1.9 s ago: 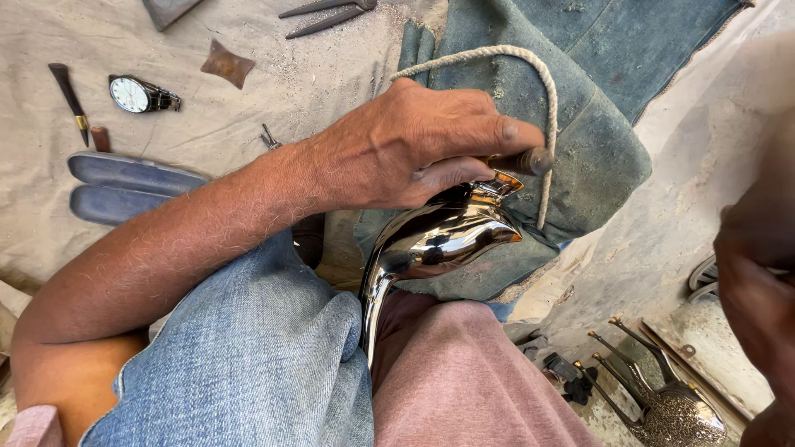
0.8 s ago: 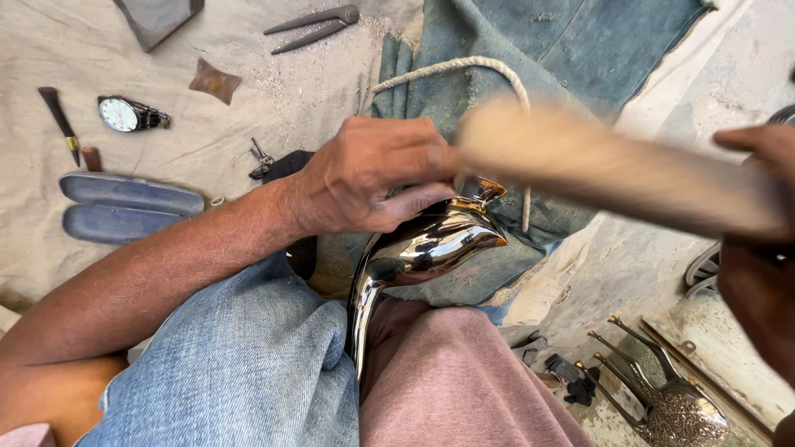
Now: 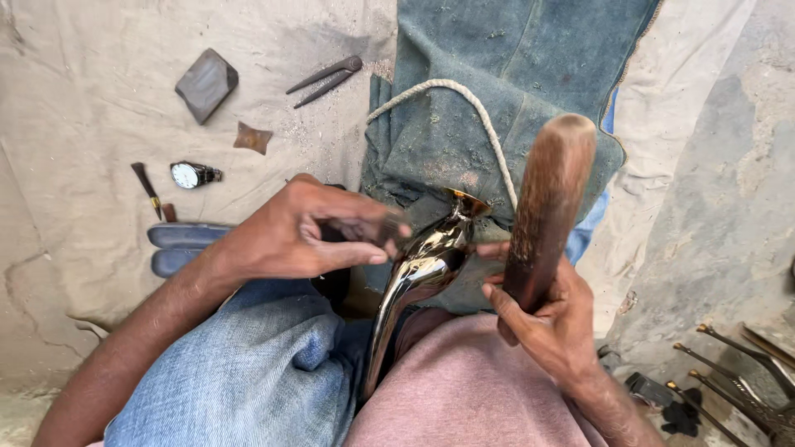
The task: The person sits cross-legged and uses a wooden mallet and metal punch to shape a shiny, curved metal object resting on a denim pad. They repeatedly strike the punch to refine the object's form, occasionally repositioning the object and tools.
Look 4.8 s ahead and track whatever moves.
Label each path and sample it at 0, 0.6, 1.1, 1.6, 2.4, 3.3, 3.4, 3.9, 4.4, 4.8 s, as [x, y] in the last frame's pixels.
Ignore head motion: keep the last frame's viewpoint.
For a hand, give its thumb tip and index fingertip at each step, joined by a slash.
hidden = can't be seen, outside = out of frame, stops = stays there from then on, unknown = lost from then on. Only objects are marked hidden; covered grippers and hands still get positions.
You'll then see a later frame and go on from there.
wooden mallet: [544, 223] [565, 233] [622, 258] [645, 252] [652, 271] [692, 280] [648, 243] [614, 257] [602, 233] [622, 236]
metal punch: [370, 231] [345, 172] [399, 146] [496, 166] [531, 219] [495, 207] [490, 208] [475, 216] [465, 167] [470, 205]
left hand: [374, 260]/[391, 228] [365, 186]/[377, 162] [420, 176]/[434, 147] [472, 198]/[504, 153] [478, 196]/[531, 196] [462, 206]/[495, 186] [458, 207]/[492, 186] [454, 207]/[479, 194] [455, 192]/[471, 150] [450, 201]/[476, 183]
right hand: [491, 288]/[504, 244] [508, 296]/[523, 241] [557, 298]/[577, 252] [560, 294]/[582, 273] [580, 299]/[610, 293] [612, 292]/[631, 294] [616, 294]/[634, 284] [628, 298]/[652, 266] [627, 287]/[656, 253] [624, 288]/[652, 248]

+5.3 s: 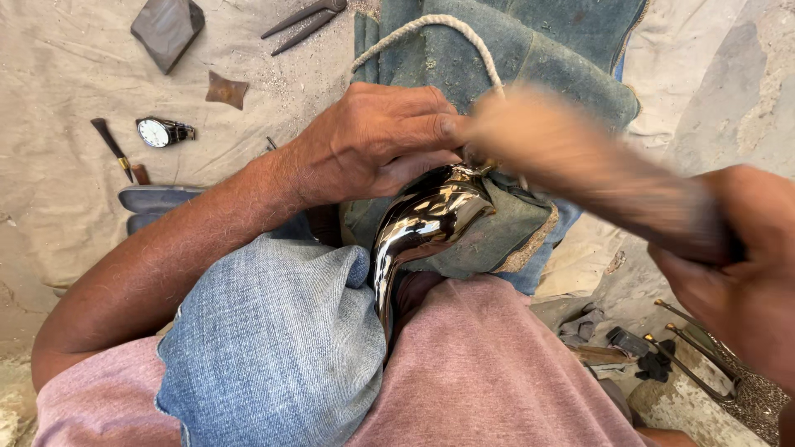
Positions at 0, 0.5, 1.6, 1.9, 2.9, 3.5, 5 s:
wooden mallet: [602, 176] [588, 198] [692, 161] [544, 248] [531, 257] stops
metal punch: [472, 154] hidden [368, 37] hidden hidden hidden hidden
shiny brass swan figurine: [425, 217] [425, 217] [425, 217] [445, 217] [462, 225] [465, 229] [446, 217]
white rope: [467, 31] [467, 31] [467, 31] [467, 31] [467, 31] [506, 122] [462, 169]
left hand: [452, 165]/[478, 135] [450, 167]/[458, 141] [415, 118]/[426, 103] [435, 246]/[453, 163] [469, 153]/[448, 91] [492, 125]/[497, 126] unknown
right hand: [640, 234]/[668, 201] [649, 246]/[676, 222] [643, 218]/[672, 207] [524, 251]/[547, 226] [414, 312]/[437, 293] [413, 301]/[434, 282] [414, 292]/[425, 287]

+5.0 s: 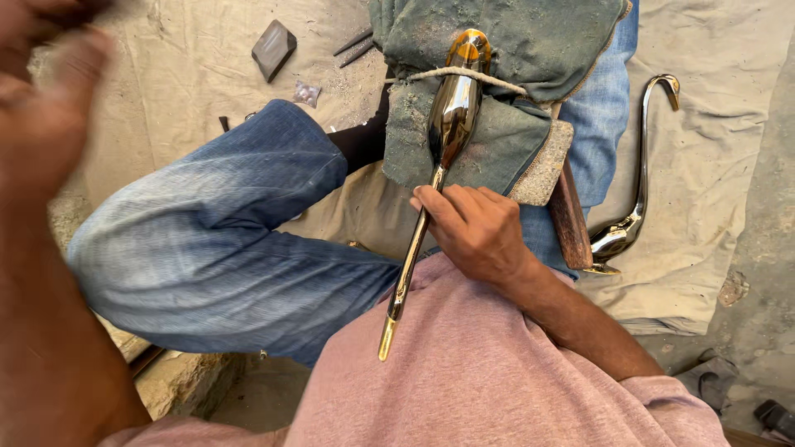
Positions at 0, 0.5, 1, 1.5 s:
wooden mallet: [568, 214] [573, 202] [672, 154] hidden
metal punch: hidden [436, 138] [449, 129] [464, 121]
shiny brass swan figurine: [451, 130] [463, 117] stops
right hand: [423, 206]/[430, 192] [552, 210]/[575, 157] [592, 204]/[633, 147] unknown

